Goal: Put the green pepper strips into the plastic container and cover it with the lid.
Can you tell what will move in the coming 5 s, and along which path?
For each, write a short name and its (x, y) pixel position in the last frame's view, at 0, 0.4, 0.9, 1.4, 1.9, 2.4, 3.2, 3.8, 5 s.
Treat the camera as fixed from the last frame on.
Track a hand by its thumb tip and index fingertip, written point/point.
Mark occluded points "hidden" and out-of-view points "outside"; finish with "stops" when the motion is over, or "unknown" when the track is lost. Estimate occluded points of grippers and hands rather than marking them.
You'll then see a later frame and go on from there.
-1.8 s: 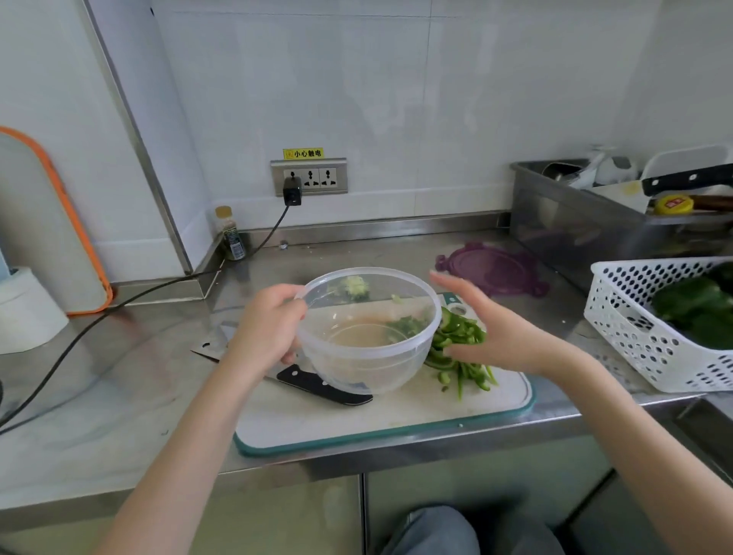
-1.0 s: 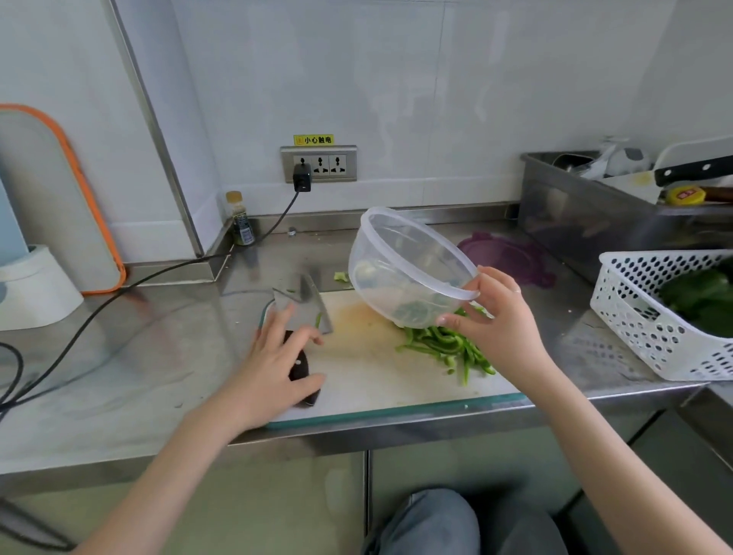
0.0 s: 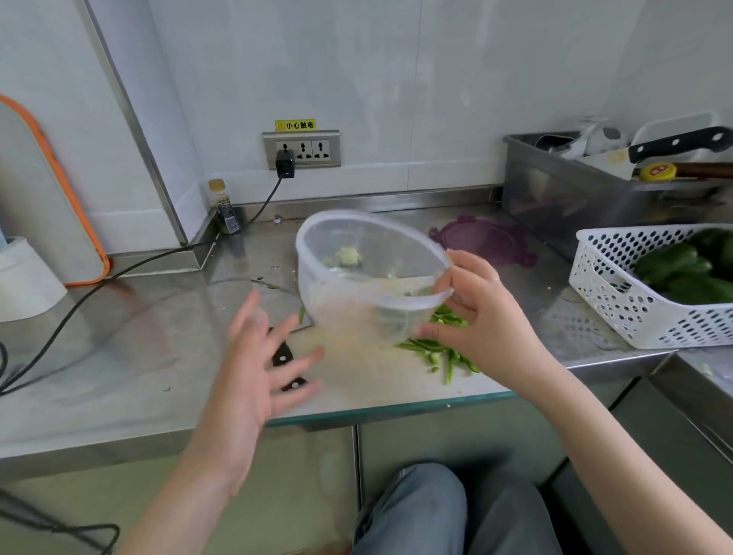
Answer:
clear plastic container: (370, 278) (366, 345) (423, 520) (450, 537) (441, 492) (435, 502) (428, 505) (425, 499) (421, 500)
green pepper strips: (435, 338) (435, 338) (430, 336) (432, 351) (418, 352) (399, 384) (410, 486) stops
left hand: (269, 322)/(273, 279) (315, 358)/(328, 329) (333, 533)/(362, 447) (374, 547)/(380, 477) (375, 468)/(383, 463) (366, 470)/(382, 462) (361, 452)/(384, 453) (358, 454)/(380, 456) (356, 453)/(378, 454)
right hand: (412, 332)/(432, 307) (455, 264)/(440, 259) (413, 300)/(411, 299) (430, 293)/(413, 299) (426, 318)/(413, 320) (417, 370)/(404, 356) (331, 429)/(313, 405) (390, 288)/(380, 281) (403, 326)/(386, 320)

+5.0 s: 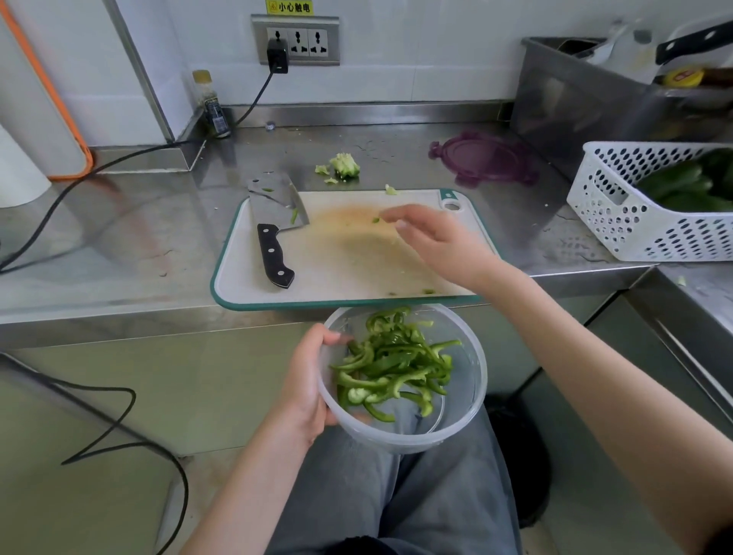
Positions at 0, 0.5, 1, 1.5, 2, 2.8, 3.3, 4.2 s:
clear plastic container: (402, 375) (402, 375) (401, 376) (403, 378) (406, 386) (398, 252) (403, 209) (405, 202)
purple plastic lid: (483, 158) (483, 158) (483, 158) (483, 158) (483, 158) (483, 158) (483, 158) (462, 85)
green pepper strips: (393, 365) (391, 366) (387, 367) (390, 377) (396, 391) (395, 264) (403, 211) (407, 204)
left hand: (346, 335)/(366, 339) (346, 337)/(366, 342) (345, 343)/(367, 337) (344, 356)/(367, 343) (341, 358)/(367, 353) (318, 208)/(335, 216) (337, 193)/(353, 187) (351, 166)/(326, 146)
right hand: (397, 224)/(380, 220) (411, 339)/(389, 349) (413, 352)/(382, 340) (433, 356)/(395, 374) (445, 326)/(414, 327) (468, 212)/(455, 175) (472, 146)/(457, 147) (506, 73)/(503, 83)

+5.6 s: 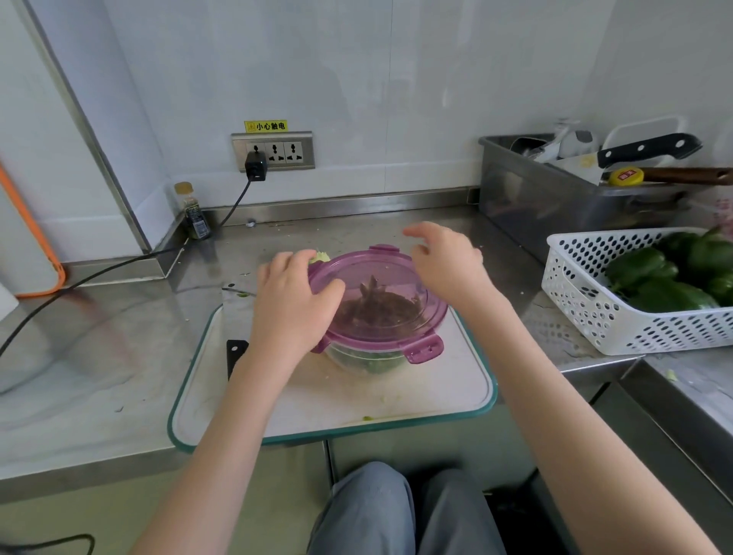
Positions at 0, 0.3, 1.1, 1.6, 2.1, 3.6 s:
clear plastic container: (376, 323) (377, 325) (380, 326) (380, 323) (377, 324) (391, 237)
purple plastic lid: (376, 298) (378, 302) (380, 300) (380, 302) (376, 301) (390, 217)
green pepper strips: (377, 315) (381, 317) (380, 318) (381, 316) (376, 315) (391, 231)
left hand: (337, 273)/(311, 242) (383, 289)/(330, 247) (372, 277)/(325, 245) (340, 269)/(317, 251) (359, 366)/(348, 275) (376, 277)/(358, 216)
right hand: (424, 241)/(406, 223) (388, 249)/(382, 249) (444, 235)/(441, 225) (441, 271)/(440, 307) (437, 332)/(416, 275) (419, 252)/(447, 204)

